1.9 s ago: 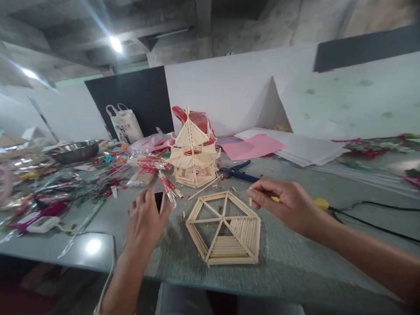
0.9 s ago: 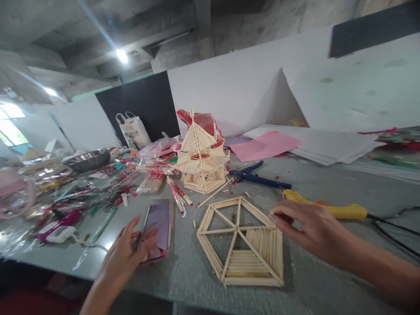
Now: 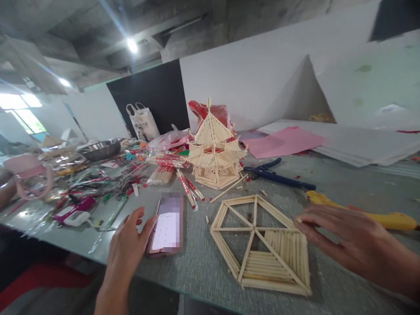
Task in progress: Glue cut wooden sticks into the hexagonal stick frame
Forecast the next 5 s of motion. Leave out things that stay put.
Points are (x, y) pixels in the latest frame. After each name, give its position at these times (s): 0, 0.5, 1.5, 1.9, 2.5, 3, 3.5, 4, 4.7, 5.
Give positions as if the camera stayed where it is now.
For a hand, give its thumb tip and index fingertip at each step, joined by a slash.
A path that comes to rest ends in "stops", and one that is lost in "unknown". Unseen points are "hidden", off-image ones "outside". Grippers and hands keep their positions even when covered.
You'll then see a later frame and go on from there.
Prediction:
short cut wooden stick: (299, 220) (299, 222) (300, 221) (301, 221) (285, 207) (273, 198) stops
left hand: (152, 216)/(144, 211) (157, 216)/(147, 207) (167, 217)/(155, 204) (165, 216)/(152, 204) (294, 200)/(288, 198) (278, 205)/(269, 189) (283, 206)/(272, 201) (278, 205)/(270, 203) (285, 207)/(272, 206) (282, 204)/(274, 205)
right hand: (305, 223)/(306, 233) (306, 225)/(306, 232) (309, 223)/(307, 230) (309, 223)/(306, 230) (284, 190)/(283, 205) (283, 190)/(276, 197) (282, 197)/(277, 203) (281, 199)/(282, 209) (278, 196)/(283, 209) (278, 194)/(281, 206)

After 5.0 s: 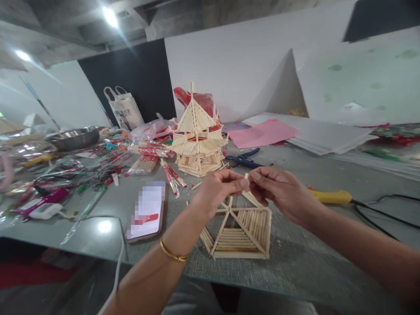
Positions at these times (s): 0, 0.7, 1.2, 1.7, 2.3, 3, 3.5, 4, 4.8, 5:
short cut wooden stick: (247, 178) (240, 177) (248, 191) (243, 217) (240, 225) (240, 225) (240, 224) (239, 221) (239, 213) (239, 210)
left hand: (251, 183)/(245, 185) (247, 178)/(241, 180) (255, 196)/(249, 201) (243, 219)/(242, 220) (234, 224)/(238, 230) (234, 225)/(239, 235) (235, 224)/(233, 233) (233, 222)/(230, 231) (232, 222)/(232, 232) (233, 224)/(235, 230)
right hand: (248, 174)/(252, 186) (243, 191)/(245, 194) (263, 180)/(261, 186) (269, 166)/(266, 169) (263, 174)/(262, 179) (258, 178)/(259, 183) (256, 181)/(257, 186) (248, 200)/(246, 204) (242, 217)/(243, 219) (242, 217)/(242, 219)

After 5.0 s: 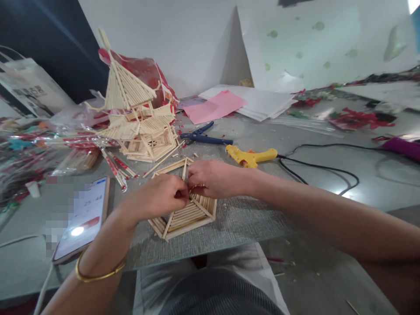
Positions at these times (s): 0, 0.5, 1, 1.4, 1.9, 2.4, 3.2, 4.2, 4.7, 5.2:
blue-handled cutters: (201, 136) (200, 135) (203, 135) (209, 119) (220, 124) (210, 152) (205, 155) (204, 158) stops
short cut wooden stick: (186, 187) (185, 181) (184, 166) (171, 157) (172, 152) (173, 148) (177, 157) (175, 155) stops
left hand: (182, 201)/(186, 205) (188, 173)/(186, 181) (186, 166)/(184, 169) (173, 159)/(172, 161) (174, 156)/(176, 156) (176, 155)/(175, 155) (180, 159)/(179, 161) stops
right hand: (191, 191)/(194, 193) (206, 143)/(207, 139) (208, 141)/(200, 129) (218, 122)/(222, 117) (223, 140)/(223, 134) (216, 162)/(220, 152) (214, 165)/(216, 156) (215, 170)/(220, 165) stops

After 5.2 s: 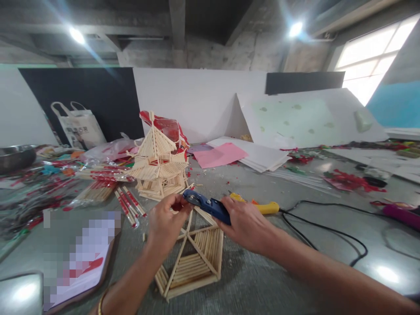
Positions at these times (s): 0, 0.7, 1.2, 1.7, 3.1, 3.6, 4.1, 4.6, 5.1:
left hand: (190, 204)/(186, 207) (191, 206)/(182, 201) (192, 206)/(184, 196) (192, 205)/(184, 192) (188, 211)/(188, 195) (187, 206)/(184, 188) (186, 205)/(184, 189) (184, 207)/(185, 190) (183, 204)/(182, 186)

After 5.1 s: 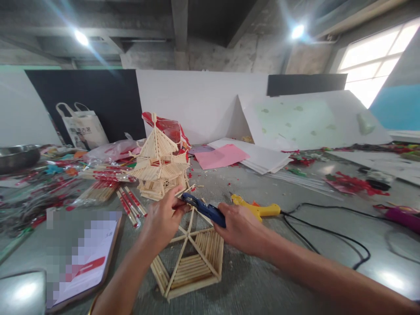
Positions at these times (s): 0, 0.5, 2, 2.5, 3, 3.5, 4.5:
blue-handled cutters: (206, 210) (228, 168) (224, 182) stops
short cut wooden stick: (181, 197) (187, 201) (195, 247) (195, 248) (195, 246) (199, 230) (196, 209)
left hand: (184, 205)/(184, 187) (186, 202)/(185, 193) (189, 248)/(193, 253) (188, 246)/(191, 254) (192, 245)/(194, 250) (199, 231)/(198, 232) (197, 214)/(196, 215)
right hand: (216, 221)/(221, 220) (229, 178)/(237, 179) (219, 200)/(218, 192) (220, 218)/(215, 207) (217, 224)/(211, 219) (204, 232)/(205, 238) (238, 205)/(242, 209)

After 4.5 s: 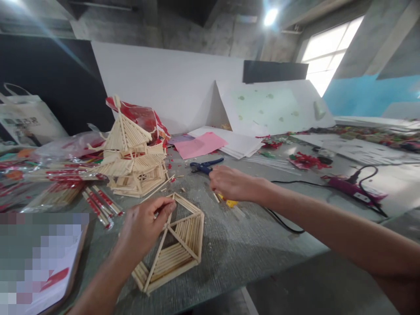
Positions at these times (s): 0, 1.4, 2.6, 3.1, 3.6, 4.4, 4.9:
yellow hot glue gun: (231, 200) (231, 200) (215, 186) (218, 196) (216, 199) stops
short cut wooden stick: (173, 199) (163, 197) (169, 181) (176, 188) (177, 190) stops
left hand: (173, 204)/(174, 205) (161, 192)/(166, 193) (173, 186)/(176, 185) (174, 192)/(177, 190) (176, 193)/(177, 192) (178, 194)/(175, 197) (176, 193)/(173, 197)
right hand: (216, 190)/(220, 193) (202, 183)/(195, 184) (211, 195)/(213, 190) (213, 205)/(214, 199) (214, 206)/(215, 203) (213, 208)/(216, 205) (213, 209)/(219, 206)

